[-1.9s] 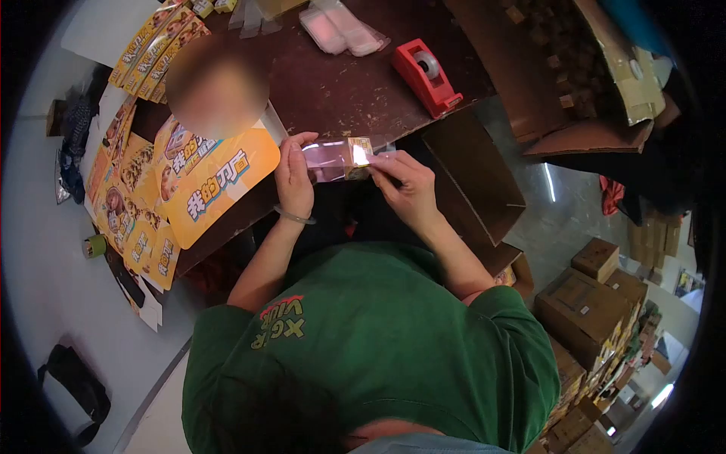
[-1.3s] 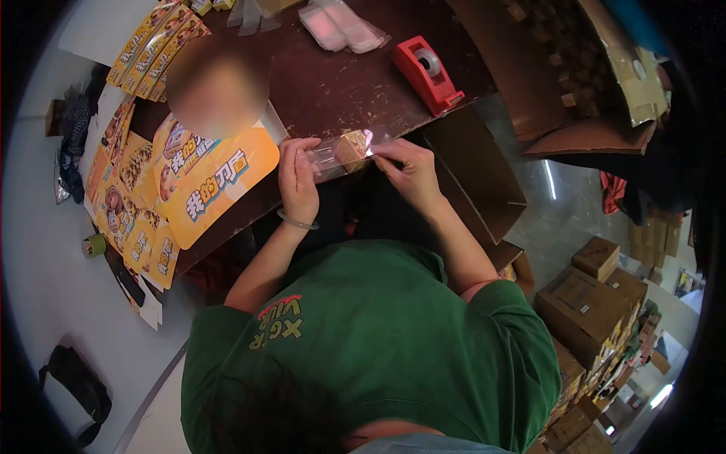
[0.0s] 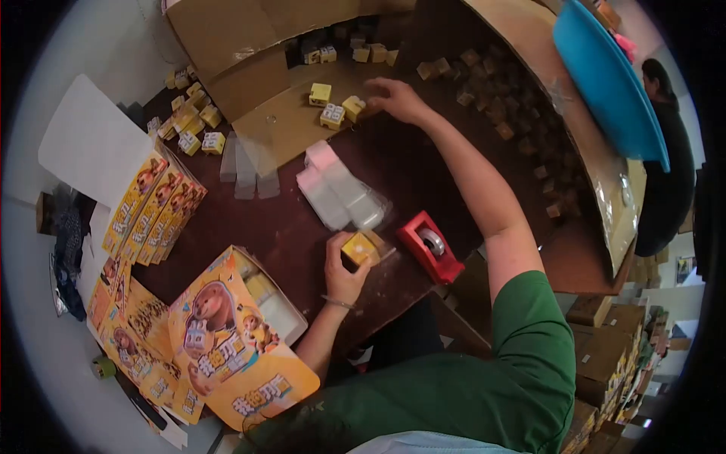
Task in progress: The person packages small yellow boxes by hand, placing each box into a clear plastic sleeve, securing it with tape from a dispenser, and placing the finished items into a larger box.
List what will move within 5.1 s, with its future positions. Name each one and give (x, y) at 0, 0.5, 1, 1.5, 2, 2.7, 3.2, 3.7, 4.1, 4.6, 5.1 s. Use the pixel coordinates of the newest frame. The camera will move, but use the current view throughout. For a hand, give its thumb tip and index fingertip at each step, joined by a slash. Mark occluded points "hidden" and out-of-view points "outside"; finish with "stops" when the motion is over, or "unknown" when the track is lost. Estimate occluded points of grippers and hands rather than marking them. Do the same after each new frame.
clear plastic sleeve: (363, 251) (367, 256) (372, 259) (361, 264) (360, 264) (354, 261) (349, 263) (345, 266) (350, 255) (355, 254) (354, 287)
small printed yellow box: (360, 250) (365, 255) (370, 258) (361, 264) (359, 264) (354, 262) (349, 263) (344, 266) (348, 254) (354, 254) (357, 291)
yellow keychain cube with white buttons: hidden hidden hidden hidden hidden hidden hidden hidden hidden (394, 172) (402, 304)
bunch of yellow keychain cubes: (346, 48) (346, 48) (347, 58) (348, 68) (350, 78) (352, 90) (352, 95) (340, 106) (341, 104) (350, 107) (350, 107)
left hand: (368, 257)/(350, 235) (371, 259)/(353, 237) (374, 261)/(357, 237) (369, 259)/(353, 235) (364, 252)/(349, 229) (353, 251)/(337, 229) (353, 247)/(338, 226) (347, 247)/(333, 227) (345, 245)/(330, 226) (363, 265)/(346, 240) (362, 323)/(330, 301)
right hand: (368, 103)/(367, 84) (356, 7)/(354, 14) (329, 49)/(338, 45) (313, 43)/(322, 34) (337, 45)/(342, 38) (315, 41)/(321, 33) (320, 37)/(323, 29) (305, 39)/(308, 31) (319, 59)/(319, 53) (394, 183)/(396, 159) (405, 328)/(393, 289)

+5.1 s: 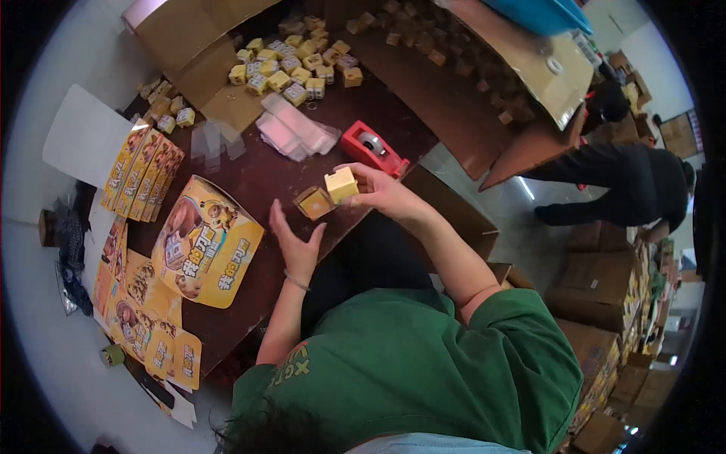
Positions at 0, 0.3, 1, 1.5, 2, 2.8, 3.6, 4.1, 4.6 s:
clear plastic sleeve: (314, 203) (314, 203) (314, 203) (314, 203) (314, 203) (329, 205) (331, 211) (335, 221) (335, 220)
yellow keychain cube with white buttons: (341, 185) (358, 263) (391, 265) (370, 267) (377, 189) (330, 205) (331, 209) (335, 220) (335, 220)
left hand: (319, 225)/(284, 203) (349, 268)/(346, 244) (397, 250)/(418, 249) (364, 256)/(388, 253) (328, 230)/(287, 200) (340, 216)/(325, 193) (330, 206)/(333, 193) (342, 229)/(333, 202) (346, 232)/(337, 208)
right hand: (347, 205)/(332, 175) (362, 275)/(356, 242) (398, 253)/(394, 243) (370, 291)/(376, 275) (374, 202)/(371, 174) (335, 209)/(331, 181) (337, 208)/(328, 193) (331, 209)/(332, 205) (334, 210)/(335, 201)

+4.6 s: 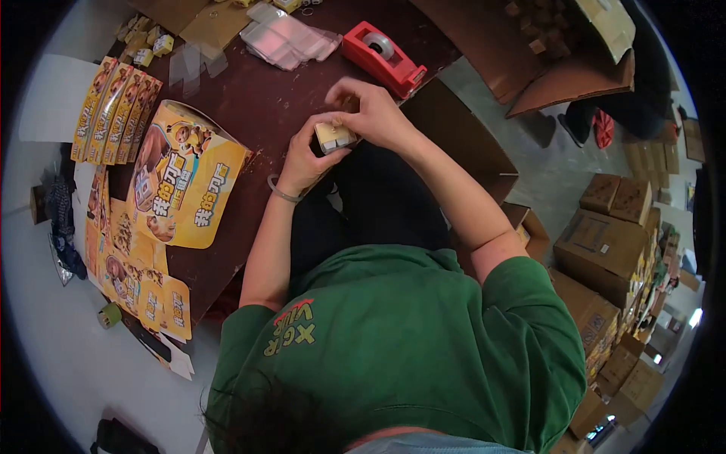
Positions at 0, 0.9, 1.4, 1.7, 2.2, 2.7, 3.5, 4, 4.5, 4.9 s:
clear plastic sleeve: (335, 136) (377, 95) (378, 92) (379, 91) (370, 97) (370, 118) (383, 89) (380, 88) (324, 135) (261, 98)
small printed yellow box: hidden hidden hidden hidden hidden (357, 122) (384, 87) (381, 87) (304, 138) (246, 109)
yellow keychain cube with white buttons: (334, 134) (378, 94) (380, 91) (380, 90) (371, 96) (386, 111) hidden hidden (339, 132) (271, 90)
strip of clear tape: hidden (402, 63) (418, 65) (407, 89) (385, 95) hidden hidden hidden hidden hidden
strip of clear tape: hidden hidden hidden hidden hidden hidden (409, 88) (392, 92) hidden hidden
left hand: (347, 150)/(336, 120) (387, 97)/(388, 74) (393, 93)/(393, 73) (393, 92)/(394, 71) (373, 86)/(374, 70) (336, 110)/(336, 87) (397, 85)/(402, 71) (392, 83)/(393, 68) (243, 204)/(226, 195) (142, 227)/(124, 206)
right hand: (332, 120)/(333, 110) (414, 67)/(412, 70) (431, 76)/(429, 74) (418, 90)/(412, 94) (390, 103)/(390, 80) (384, 121)/(405, 78) (421, 92)/(416, 93) (394, 104)/(407, 83) (337, 158)/(327, 113) (268, 112)/(263, 75)

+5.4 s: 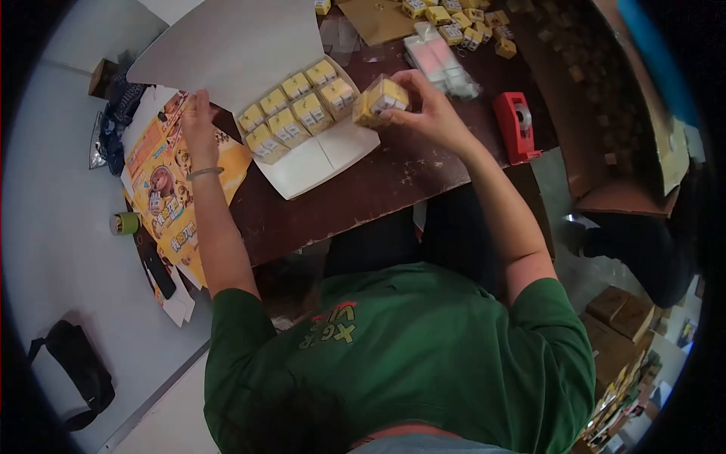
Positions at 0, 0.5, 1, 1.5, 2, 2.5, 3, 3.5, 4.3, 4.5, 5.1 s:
clear plastic sleeve: (380, 103) (270, 178) stops
small printed yellow box: (368, 110) (263, 180) stops
yellow keychain cube with white buttons: (390, 99) (278, 175) (282, 180) stops
yellow cartoon display box with lid: (304, 127) (298, 140) stops
clear plastic sleeve: hidden hidden (443, 62) (396, 139) (445, 184) (452, 210) (429, 236) (439, 231) (439, 218) (439, 213) (452, 183)
left hand: (196, 92)/(217, 93) (218, 118)/(233, 120) (194, 139)/(210, 127) (398, 154)/(398, 122) (447, 199)/(459, 178) (436, 204)/(456, 201) (428, 225)/(438, 222) (445, 242)/(436, 205) (449, 231)/(436, 193) (451, 226)/(438, 188) (455, 198)/(438, 152)
right hand: (385, 118)/(389, 85) (291, 193)/(267, 173) (425, 52)/(440, 50) (421, 135)/(420, 139) (459, 178)/(462, 174) (457, 222)/(454, 212) (439, 224)/(431, 216) (454, 233)/(446, 220) (456, 217)/(453, 205) (455, 218)/(452, 207) (454, 207)/(465, 166)

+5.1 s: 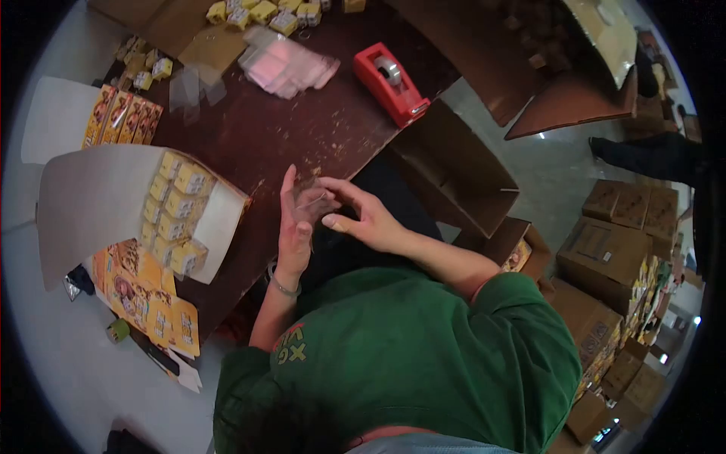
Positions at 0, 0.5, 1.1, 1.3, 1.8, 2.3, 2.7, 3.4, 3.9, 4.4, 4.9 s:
clear plastic sleeve: (313, 201) (292, 162) (315, 189) (339, 173) (353, 193) (310, 165) (316, 188) (301, 157) (299, 158) (296, 169) (298, 174)
small printed yellow box: hidden hidden outside (369, 59) (321, 126) (324, 159) (296, 192) (300, 156) (299, 158) (296, 170) hidden
yellow keychain cube with white buttons: hidden hidden hidden hidden hidden hidden hidden (308, 13) (302, 85) (304, 119) (298, 170)
left hand: (304, 228)/(295, 169) (263, 162)/(278, 142) (284, 147)/(312, 143) (306, 118)/(337, 114) (282, 147)/(319, 128) (241, 167)/(278, 156) (256, 176)/(291, 168) (314, 170)/(285, 149) (312, 173)/(285, 152) (310, 185)/(283, 162) (312, 187)/(286, 162)
right hand: (328, 223)/(325, 171) (311, 140)/(296, 113) outside (390, 63)/(368, 30) (343, 142)/(338, 88) (339, 185)/(336, 139) (325, 220)/(311, 197) (317, 14)/(309, 6) (303, 85)/(305, 70) (305, 128)/(297, 102) (298, 159)/(292, 149)

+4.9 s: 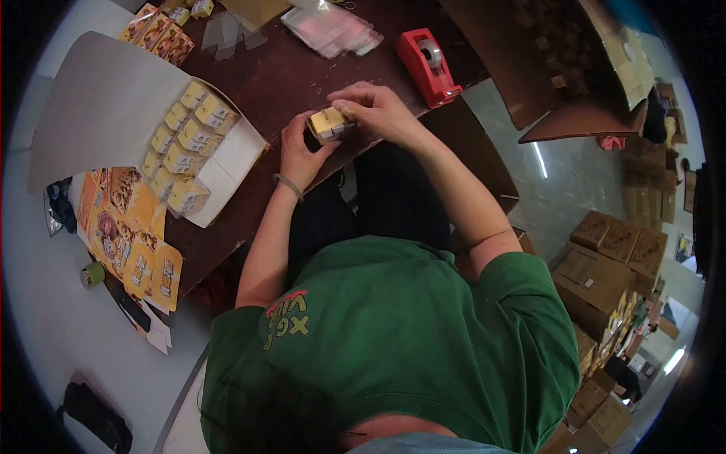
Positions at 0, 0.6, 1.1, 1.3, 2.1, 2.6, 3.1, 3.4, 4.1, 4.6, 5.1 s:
clear plastic sleeve: (329, 126) (321, 126) (323, 133) (327, 135) (405, 97) (426, 98) (415, 97) (403, 103) (427, 98) stops
small printed yellow box: hidden hidden hidden hidden hidden hidden hidden (408, 108) (427, 96) stops
yellow keychain cube with white buttons: (330, 123) (319, 123) (323, 133) (327, 134) (406, 96) (426, 97) (416, 96) (398, 97) hidden hidden hidden
strip of clear tape: hidden hidden hidden hidden (447, 78) (456, 84) (427, 103) hidden hidden hidden hidden
strip of clear tape: hidden hidden hidden hidden hidden hidden hidden hidden (446, 78) (448, 102) (446, 103)
left hand: (337, 144)/(317, 115) (322, 122)/(326, 105) (312, 137)/(316, 104) (336, 148)/(323, 117) (410, 100)/(414, 80) (431, 100)/(435, 84) (413, 89)/(417, 75) (397, 86)/(404, 74) (436, 97)/(438, 81) stops
right hand: (337, 109)/(330, 100) (326, 126)/(312, 104) (317, 126)/(316, 117) (318, 120)/(326, 106) (452, 82)/(451, 83) (460, 94)/(458, 96) (438, 112)/(435, 103) (411, 120)/(423, 106) (452, 83)/(451, 84) (455, 108)/(450, 109) (458, 105)/(447, 105)

